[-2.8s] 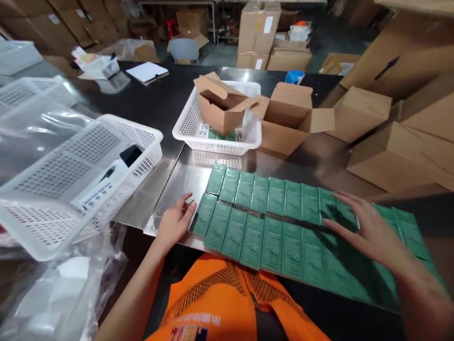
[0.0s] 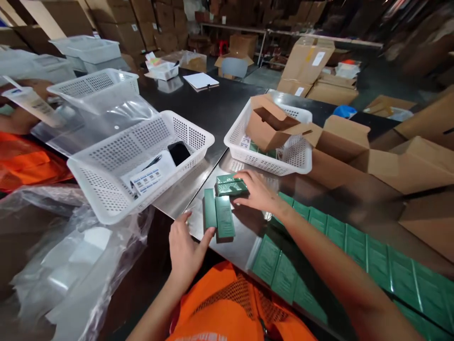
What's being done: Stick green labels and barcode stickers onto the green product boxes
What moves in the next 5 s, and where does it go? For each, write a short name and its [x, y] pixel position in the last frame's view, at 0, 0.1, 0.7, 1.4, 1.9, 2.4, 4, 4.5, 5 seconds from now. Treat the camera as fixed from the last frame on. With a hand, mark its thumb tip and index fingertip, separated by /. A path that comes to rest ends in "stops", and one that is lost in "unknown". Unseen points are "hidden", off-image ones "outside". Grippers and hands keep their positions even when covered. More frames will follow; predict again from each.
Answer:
green product box: [226, 178] [226, 178] [226, 178] [226, 178] [226, 178] [226, 178] [234, 196] [254, 182] [254, 182]
green product box: [209, 210] [210, 210] [211, 209] [217, 211] [215, 212] [218, 209] [222, 218] stops
green product box: [231, 189] [228, 189] [242, 188] [242, 189] [237, 192] [243, 197] [242, 202] [267, 199] [267, 199]
green product box: [224, 217] [225, 217] [228, 222] [225, 219] [226, 221] [225, 219] [231, 227] [233, 226] [234, 224]
left hand: [215, 228]/[194, 216] [226, 231]/[200, 206] [208, 223]/[205, 203] [224, 252]/[215, 213] [221, 234]/[214, 214] [219, 230]/[216, 210] [238, 239]/[220, 217] unknown
right hand: [237, 200]/[234, 180] [233, 201]/[227, 184] [242, 207]/[228, 204] [227, 224]/[223, 226] [239, 205]/[229, 187] [251, 196]/[238, 196] [231, 190]/[227, 188] unknown

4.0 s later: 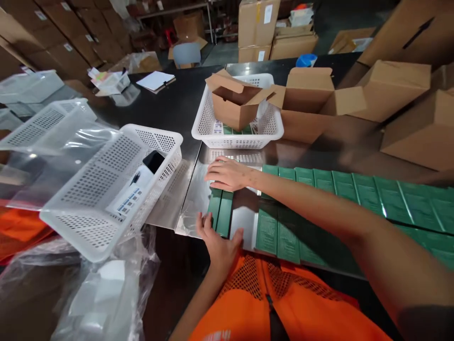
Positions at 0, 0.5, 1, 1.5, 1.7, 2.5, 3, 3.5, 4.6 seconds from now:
green product box: [216, 187] [225, 166] stops
green product box: [228, 189] [242, 179] stops
green product box: [270, 174] [270, 174] [270, 174] [271, 182] [264, 178] [241, 180] [241, 180] [241, 182] [243, 164]
green product box: [267, 230] [267, 230] [267, 230] [265, 219] [253, 218] [237, 212] [237, 207] [239, 207] [245, 219]
green product box: [287, 176] [287, 176] [287, 176] [287, 176] [287, 176] [287, 176] [287, 176] [287, 176] [290, 189]
green product box: [288, 238] [288, 238] [288, 238] [288, 238] [288, 238] [288, 238] [288, 238] [288, 238] [286, 228]

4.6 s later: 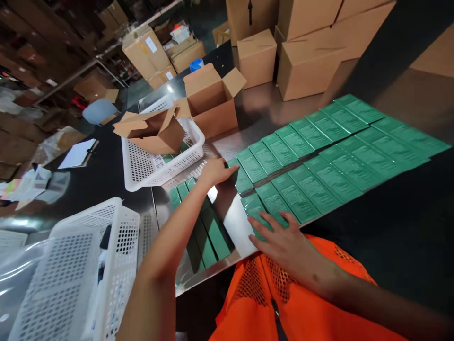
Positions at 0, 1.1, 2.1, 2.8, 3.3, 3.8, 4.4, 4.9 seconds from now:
green product box: [240, 177] [210, 193] [211, 186] stops
green product box: [256, 213] [225, 224] [225, 230] [225, 230] [225, 230] [225, 230] hidden hidden
green product box: [252, 166] [252, 166] [220, 189] [239, 174] stops
green product box: [274, 203] [274, 203] [237, 224] [234, 225] [234, 225] [234, 225] hidden hidden
green product box: [265, 157] [265, 157] [265, 157] [265, 157] [248, 169] [227, 182] hidden hidden
green product box: [293, 196] [293, 196] [293, 196] [293, 196] [269, 205] [246, 216] hidden hidden
green product box: [279, 149] [279, 149] [279, 149] [279, 149] [279, 149] [279, 149] [279, 149] [260, 160]
green product box: [312, 189] [312, 189] [312, 189] [312, 189] [312, 189] [312, 189] [312, 189] [283, 199]
left hand: [236, 164]/[225, 163] [208, 177]/[202, 175] [222, 172]/[214, 170] [238, 155]/[231, 147] [244, 157]/[240, 153] [224, 167]/[219, 168] [252, 146]/[242, 139] [256, 149]/[250, 147]
right hand: [269, 241]/[252, 238] [237, 247]/[229, 240] [257, 244]/[242, 238] [300, 229]/[271, 225] [291, 222]/[271, 219] [264, 231]/[253, 228] [337, 219]/[304, 209] [303, 217]/[280, 209]

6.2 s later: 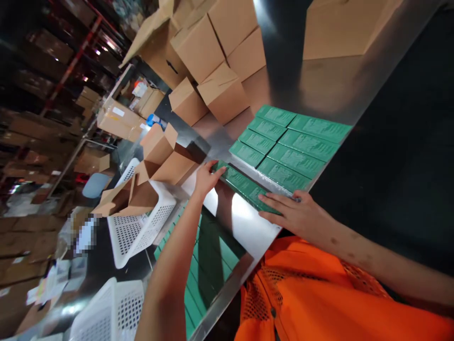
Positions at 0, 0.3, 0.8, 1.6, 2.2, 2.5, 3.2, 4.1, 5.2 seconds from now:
green product box: [232, 175] [205, 204] [204, 207] hidden hidden hidden hidden hidden hidden
green product box: [258, 197] [226, 230] [228, 233] hidden hidden hidden hidden hidden hidden
green product box: [247, 154] [247, 154] [247, 154] [226, 181] [210, 201] hidden hidden hidden hidden
green product box: [284, 176] [284, 176] [284, 176] [262, 198] [234, 226] hidden hidden hidden hidden
green product box: [257, 142] [257, 142] [257, 142] [257, 142] [257, 142] [257, 142] [230, 175] hidden hidden
green product box: [296, 162] [296, 162] [296, 162] [296, 162] [296, 162] [296, 162] [260, 196] hidden hidden
green product box: [267, 129] [267, 129] [267, 129] [267, 129] [267, 129] [267, 129] [267, 129] [267, 129] [249, 147]
green product box: [308, 146] [308, 146] [308, 146] [308, 146] [308, 146] [308, 146] [308, 146] [308, 146] [297, 164]
left hand: [223, 167]/[219, 162] [202, 189]/[197, 188] [204, 196]/[197, 194] unknown
right hand: [282, 210]/[260, 213] [247, 237]/[231, 236] [246, 249]/[228, 239] [277, 213]/[260, 212] [245, 238]/[236, 234] [272, 216]/[256, 204] [277, 212]/[262, 200] [337, 163]/[305, 156] [298, 182]/[290, 178]

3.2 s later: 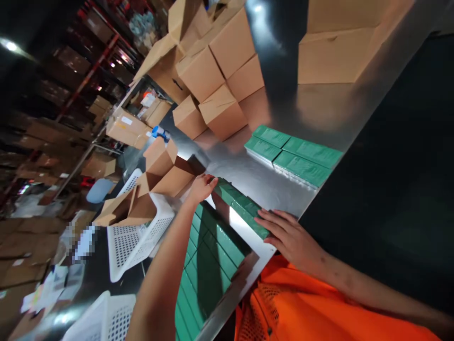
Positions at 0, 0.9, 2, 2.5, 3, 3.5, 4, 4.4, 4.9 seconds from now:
green product box: [226, 191] hidden hidden hidden hidden hidden hidden hidden [209, 217]
green product box: [253, 217] hidden hidden hidden hidden hidden hidden hidden [168, 279]
green product box: [263, 149] [263, 149] [243, 167] [210, 195] [211, 197] hidden hidden hidden [148, 253]
green product box: [302, 170] [302, 170] [288, 188] [238, 224] [235, 222] hidden hidden hidden [197, 253]
green product box: [272, 136] [272, 136] [272, 136] [272, 136] [272, 136] [267, 138] [236, 172] [222, 190] [220, 190]
green product box: [313, 153] [313, 153] [313, 153] [313, 153] [313, 153] [319, 153] [280, 196] [254, 217] [253, 210]
left hand: [217, 179]/[217, 182] [237, 156]/[232, 150] [238, 174]/[229, 157] [205, 190]/[207, 181] [202, 185]/[205, 188] [204, 188]/[207, 188] [202, 188]/[208, 190] [206, 191]/[208, 179] [206, 192]/[208, 180]
right hand: [268, 234]/[255, 221] [326, 189]/[295, 180] [289, 206]/[281, 200] [252, 223]/[243, 216] [250, 217]/[241, 204] [272, 149]/[279, 129] [242, 176]/[244, 176] [217, 199]/[227, 202] [220, 199]/[219, 189]

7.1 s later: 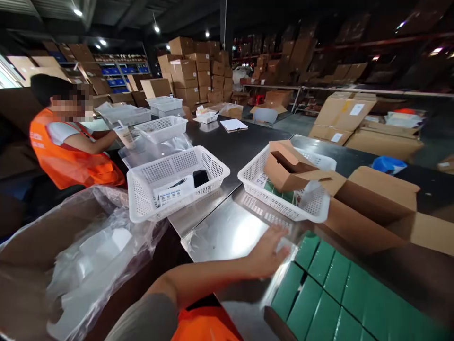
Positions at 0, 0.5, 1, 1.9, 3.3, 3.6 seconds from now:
sheet of barcode stickers: [170, 196] [176, 193] [266, 267] [247, 268] stops
small barcode sticker: hidden hidden [248, 242] [298, 278] [285, 270] [285, 270]
small barcode sticker: hidden hidden [257, 250] [253, 256] [310, 244] [310, 247]
left hand: [287, 245]/[286, 228] [179, 189]/[176, 184] [261, 263]/[272, 236] [253, 256]/[245, 254] [258, 257]/[252, 256] [257, 256]/[251, 256]

